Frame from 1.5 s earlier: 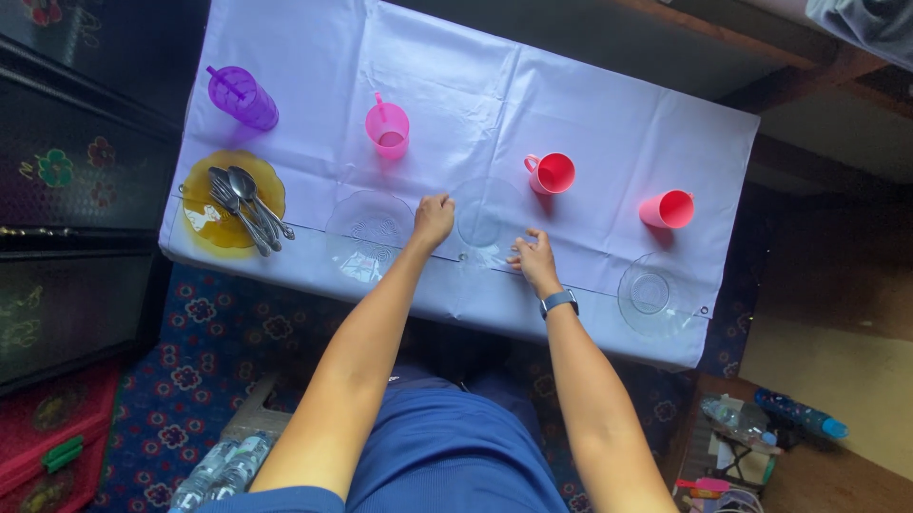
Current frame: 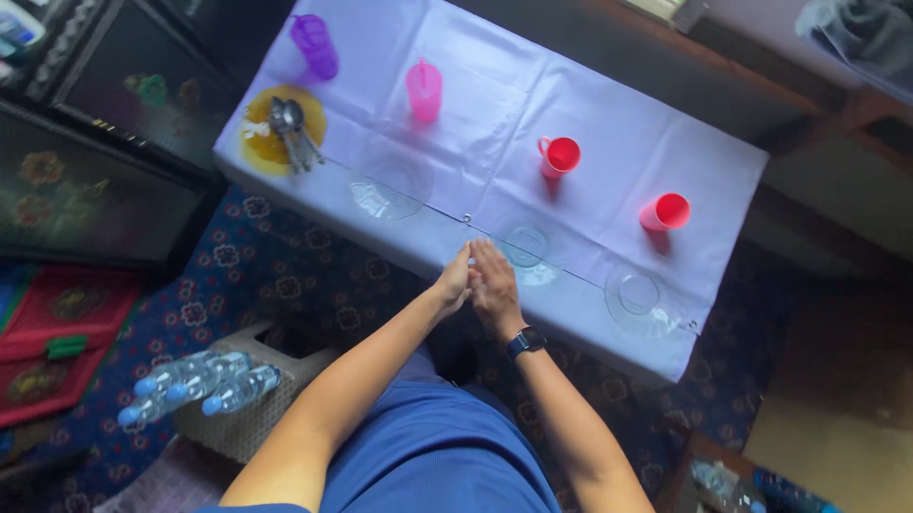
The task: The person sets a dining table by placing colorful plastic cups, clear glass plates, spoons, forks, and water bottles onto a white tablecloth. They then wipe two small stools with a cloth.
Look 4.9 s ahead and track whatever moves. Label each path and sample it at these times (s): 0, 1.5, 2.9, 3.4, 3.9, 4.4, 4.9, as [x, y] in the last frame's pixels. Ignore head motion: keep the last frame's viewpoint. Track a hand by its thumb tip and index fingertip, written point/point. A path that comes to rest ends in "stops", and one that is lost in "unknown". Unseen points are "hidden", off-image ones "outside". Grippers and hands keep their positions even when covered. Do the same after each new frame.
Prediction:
metal spoon: [301, 130] [301, 130] [429, 202] [432, 202] [426, 198] stops
left hand: [468, 245]/[483, 254] [367, 172]/[368, 172] [425, 227]/[429, 223] [404, 237]/[409, 234] [344, 191]/[349, 188] [321, 185]/[315, 180] [319, 179]/[314, 174]
right hand: [473, 270]/[477, 244] [435, 183]/[441, 183] [446, 241]/[445, 246] [447, 237]/[445, 243] [443, 208]/[451, 216] [322, 163]/[341, 173] [333, 166]/[341, 180]

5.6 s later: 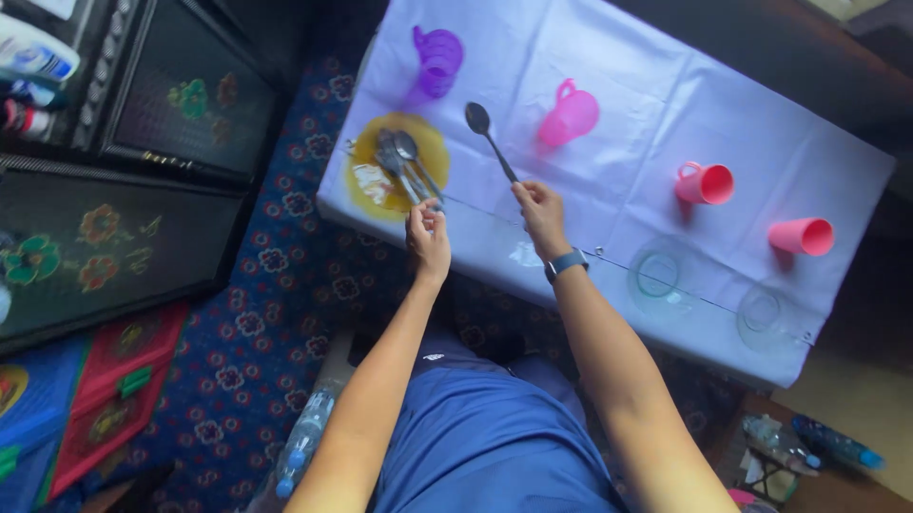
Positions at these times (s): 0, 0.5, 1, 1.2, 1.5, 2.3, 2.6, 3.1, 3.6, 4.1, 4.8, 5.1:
metal spoon: [492, 141] [703, 291] [682, 303] [685, 299] [657, 299] stops
metal spoon: [417, 164] [417, 164] [417, 164] [417, 164] [417, 164] [417, 164] [410, 166] [515, 168] [756, 322] [764, 347] [758, 339] [765, 341]
left hand: [440, 216]/[434, 204] [634, 292]/[631, 282] [655, 323]/[650, 312] [655, 322]/[650, 310] [633, 312]/[628, 299] [424, 226]/[417, 205] [426, 227]/[423, 208] [475, 215]/[476, 201] [701, 331]/[700, 323] [757, 376]/[753, 364] [747, 373]/[744, 361] [666, 315]/[652, 317]
right hand: [515, 188]/[514, 192] [702, 326]/[694, 328] [683, 333]/[675, 335] [684, 331]/[677, 333] [696, 334]/[691, 338] [440, 203]/[446, 208] [434, 201]/[437, 210] [535, 215]/[533, 216] [755, 363]/[748, 363] [771, 386]/[763, 385] [768, 381]/[756, 380] [791, 368]/[805, 369]

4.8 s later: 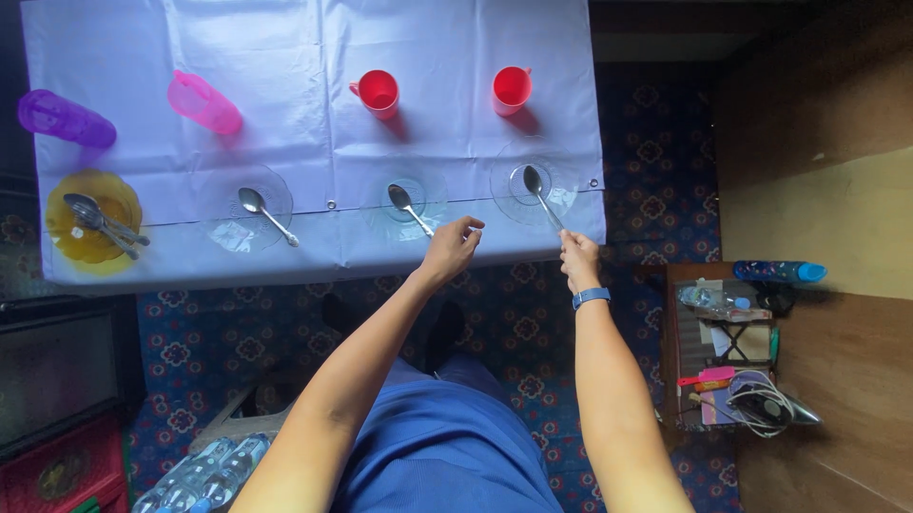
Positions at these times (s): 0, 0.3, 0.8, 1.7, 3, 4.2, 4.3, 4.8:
metal spoon: [544, 200] [520, 209] stops
metal fork: [104, 231] [104, 231] [104, 231] [68, 246] [258, 224] [205, 260] stops
metal fork: [114, 227] [114, 227] [114, 227] [111, 225] [429, 211] [382, 244] stops
water bottle with blue cap: [216, 487] [216, 487] [216, 487] [216, 487] [216, 487] [216, 487] [216, 487] [207, 508]
left hand: [476, 233]/[479, 224] [360, 221]/[364, 229] [158, 272]/[160, 276] [122, 276]/[135, 275] [267, 264]/[276, 269] [346, 315]/[384, 309] [341, 338]/[374, 326] outside
right hand: [563, 231]/[558, 236] [533, 208]/[548, 202] [196, 234]/[206, 231] [159, 235]/[172, 235] [430, 249]/[432, 253] [341, 392]/[336, 342] [333, 404]/[324, 364] [245, 482]/[234, 460]

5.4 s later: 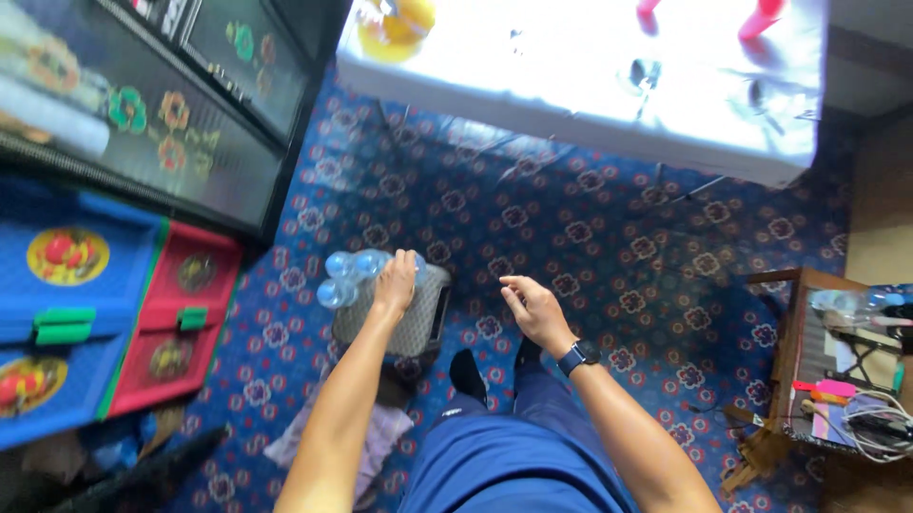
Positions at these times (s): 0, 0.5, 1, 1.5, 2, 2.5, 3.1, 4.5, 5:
water bottle with blue cap: [409, 268] [543, 195] [623, 130] [725, 50] [839, 14] [747, 72] [841, 8] outside outside
left hand: [419, 267]/[414, 258] [518, 184]/[497, 96] [632, 103]/[629, 88] outside/[729, 34] [759, 21]/[751, 29] [770, 57]/[764, 69] [728, 9]/[722, 12] [787, 48]/[803, 60] [769, 90]/[777, 101]
right hand: [504, 291]/[503, 278] [523, 258]/[536, 209] [611, 170]/[654, 138] [733, 60]/[767, 54] [873, 8]/[784, 11] [774, 75]/[720, 80] [806, 25]/[838, 14] [784, 73]/[782, 29] [844, 63]/[814, 19]

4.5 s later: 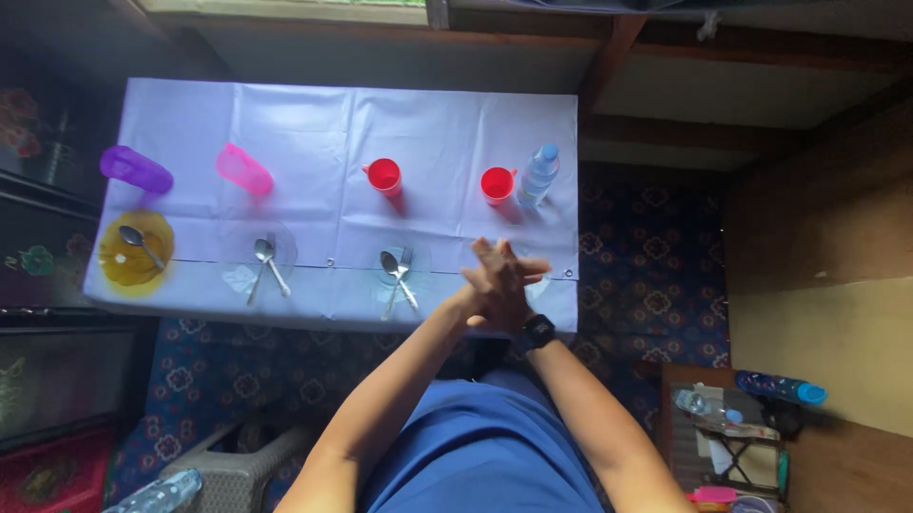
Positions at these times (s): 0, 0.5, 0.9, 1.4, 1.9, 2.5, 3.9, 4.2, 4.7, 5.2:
water bottle with blue cap: outside outside outside outside [182, 465] outside [313, 429] [312, 360] [318, 323] [398, 219]
left hand: [506, 255]/[533, 256] [430, 373]/[451, 370] [351, 463]/[357, 464] outside [173, 474]/[177, 466] outside [261, 417]/[350, 395] [273, 351]/[352, 341] [300, 296]/[367, 327] [305, 253]/[308, 233]
right hand: [471, 321]/[468, 270] [387, 454]/[393, 366] [297, 500]/[301, 472] outside outside outside [406, 497]/[371, 442] [339, 392]/[351, 347] [322, 322]/[345, 288] [395, 219]/[428, 201]

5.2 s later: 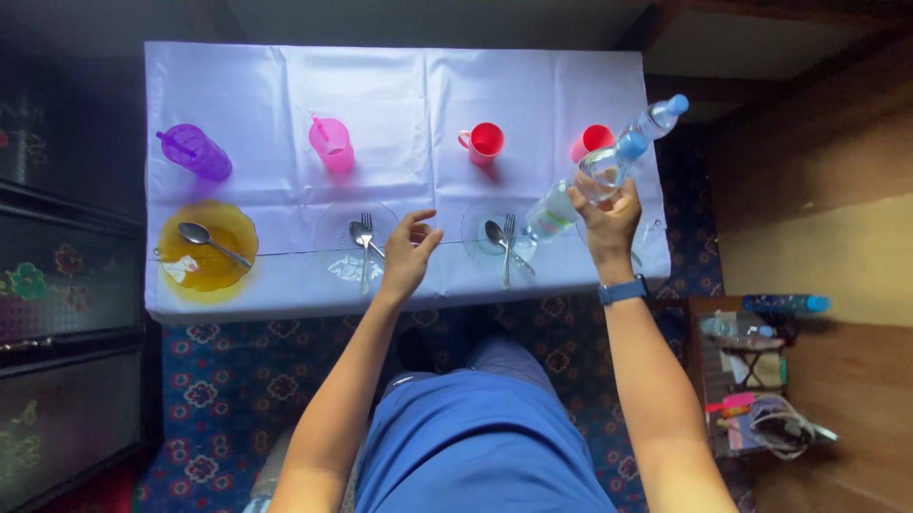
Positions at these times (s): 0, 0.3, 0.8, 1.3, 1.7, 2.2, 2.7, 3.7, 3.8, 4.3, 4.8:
water bottle with blue cap: [582, 190] [553, 157] [522, 132] [530, 141] [530, 141] [530, 141] [530, 141] hidden hidden hidden hidden
left hand: [442, 234]/[435, 213] [446, 215]/[436, 194] [457, 184]/[447, 175] [452, 187]/[446, 182] [505, 214]/[530, 211] [462, 356]/[469, 342] [415, 474]/[425, 479] outside outside outside outside
right hand: [572, 190]/[598, 169] [539, 162]/[571, 142] [507, 149]/[530, 120] [498, 162]/[538, 121] [490, 271]/[482, 223] [536, 316]/[551, 293] [507, 425]/[504, 416] outside outside outside outside

